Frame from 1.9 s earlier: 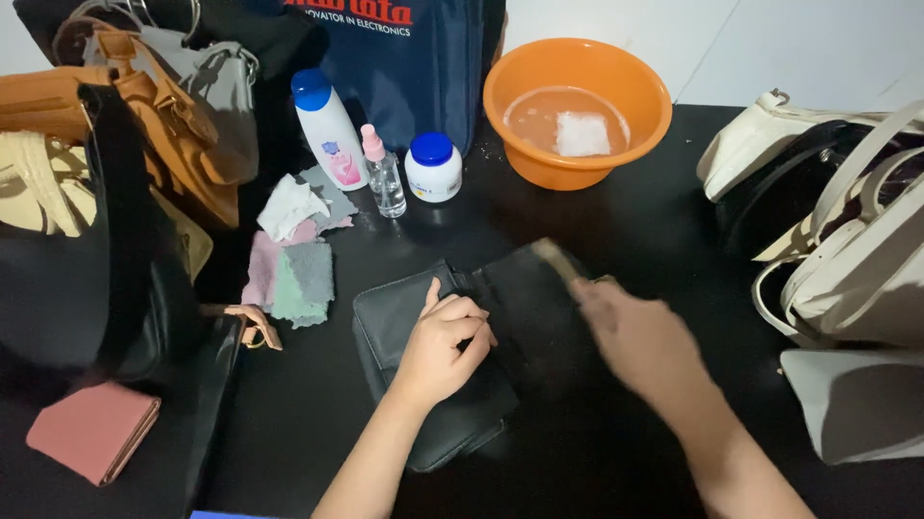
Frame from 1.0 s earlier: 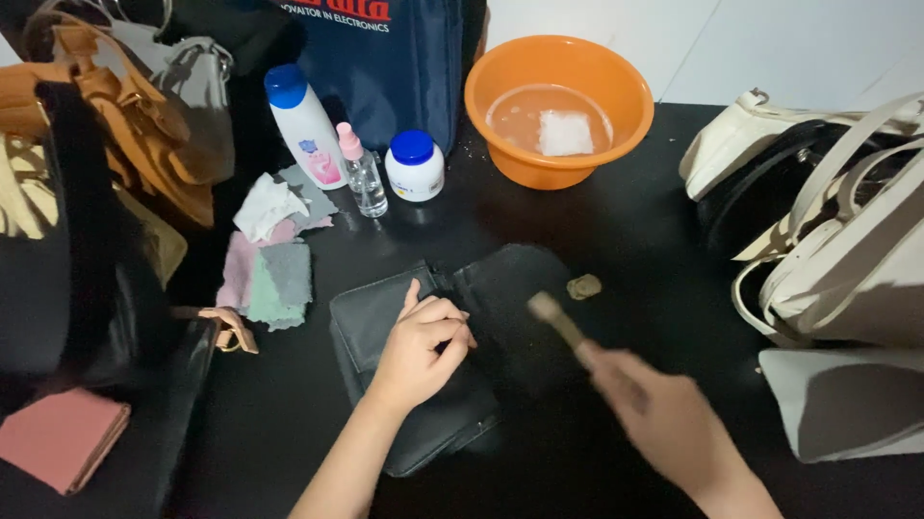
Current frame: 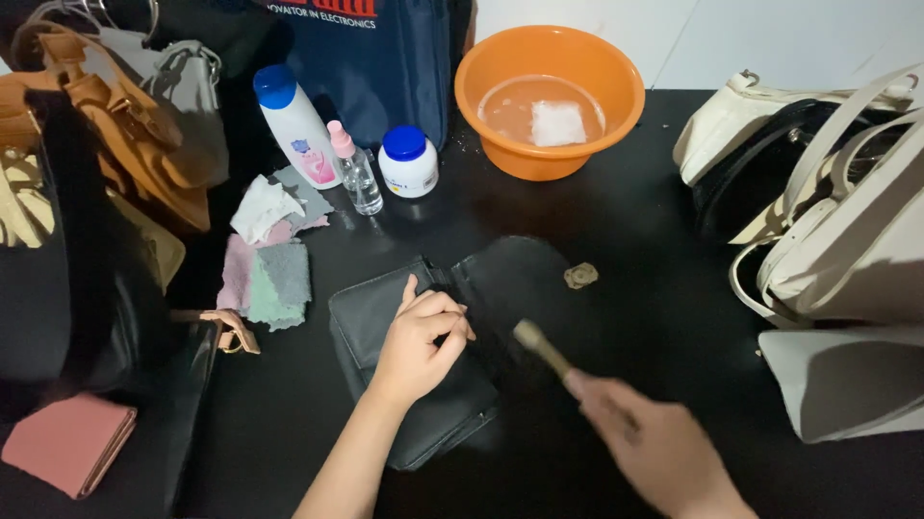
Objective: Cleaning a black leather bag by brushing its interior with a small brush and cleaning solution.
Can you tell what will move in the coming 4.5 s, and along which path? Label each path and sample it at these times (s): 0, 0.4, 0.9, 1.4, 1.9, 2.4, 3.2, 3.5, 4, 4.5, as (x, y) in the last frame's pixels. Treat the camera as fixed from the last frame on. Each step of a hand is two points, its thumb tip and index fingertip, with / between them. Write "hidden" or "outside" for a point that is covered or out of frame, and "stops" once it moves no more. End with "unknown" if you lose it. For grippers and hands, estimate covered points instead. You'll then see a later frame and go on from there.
small toothbrush: (572, 378) (522, 352) (551, 373) (550, 369) (558, 340) (578, 393) (632, 380) (633, 361) (562, 387) (567, 319)
right hand: (589, 409)/(570, 382) (532, 379)/(523, 363) (567, 390)/(550, 381) (569, 401)/(551, 363) (568, 366)/(551, 355) (611, 434)/(580, 393) (643, 437)/(626, 397) (640, 414)/(629, 378) (591, 418)/(566, 382) (576, 356)/(561, 332)

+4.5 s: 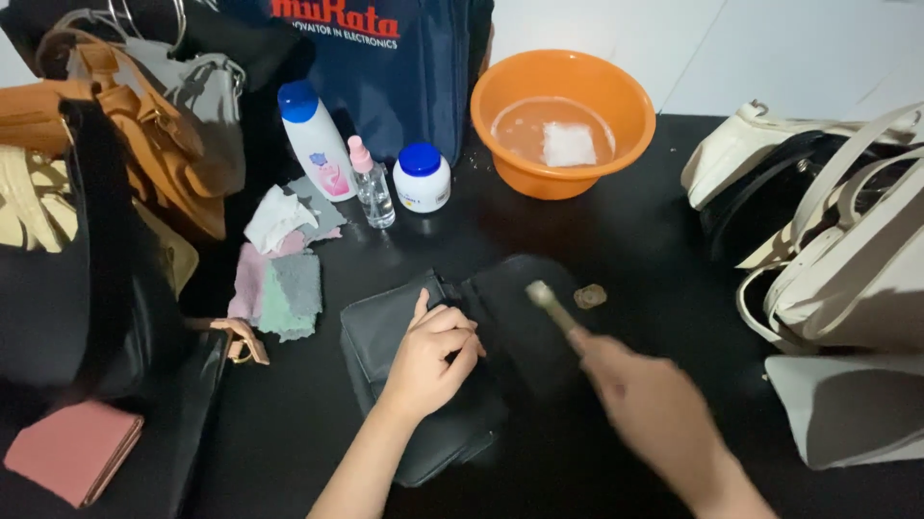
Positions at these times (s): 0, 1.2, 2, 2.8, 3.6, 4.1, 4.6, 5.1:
small toothbrush: (576, 336) (547, 293) (557, 355) (591, 383) (693, 288) (597, 250) stops
white cleaning pad: (569, 144) (569, 144) (569, 144) (569, 144) (569, 144) (569, 144) (571, 139) (576, 110)
left hand: (476, 337)/(478, 362) (477, 337)/(479, 361) (474, 337)/(477, 361) (471, 339)/(476, 361) (479, 343)/(483, 365) (512, 325)/(491, 355) (523, 334)/(509, 356) (522, 335)/(508, 358)
right hand: (585, 373)/(570, 349) (555, 322)/(544, 313) (582, 383)/(559, 352) (609, 421)/(589, 383) (696, 332)/(709, 304) (604, 266)/(599, 248) (578, 123)/(588, 131) (578, 97)/(594, 106)

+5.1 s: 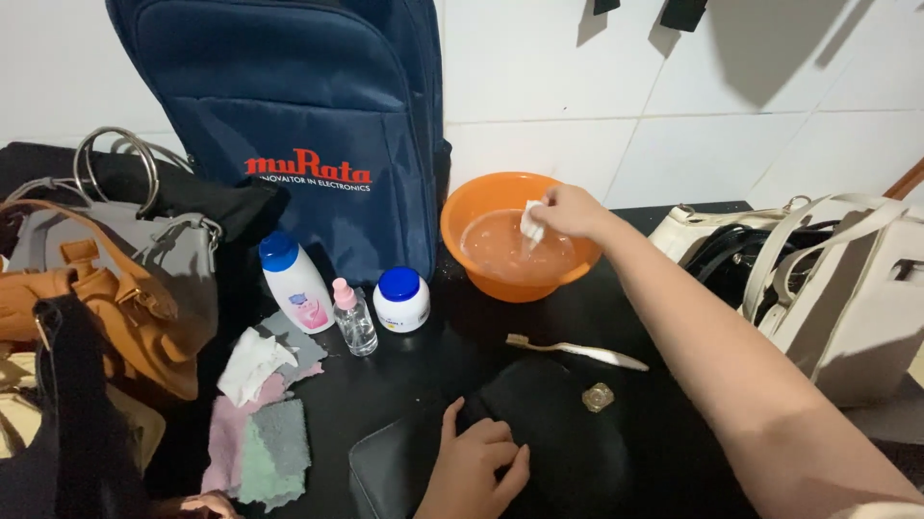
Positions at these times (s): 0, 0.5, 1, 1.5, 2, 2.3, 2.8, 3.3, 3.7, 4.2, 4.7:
right hand: (533, 212)/(548, 217) (508, 195)/(522, 240) (535, 194)/(529, 211) (519, 200)/(526, 226) (519, 219)/(537, 235) (518, 227)/(524, 240) (526, 220)/(526, 234) (511, 204)/(533, 232) (515, 214)/(512, 238) (524, 203)/(527, 226) (530, 205)/(527, 228)

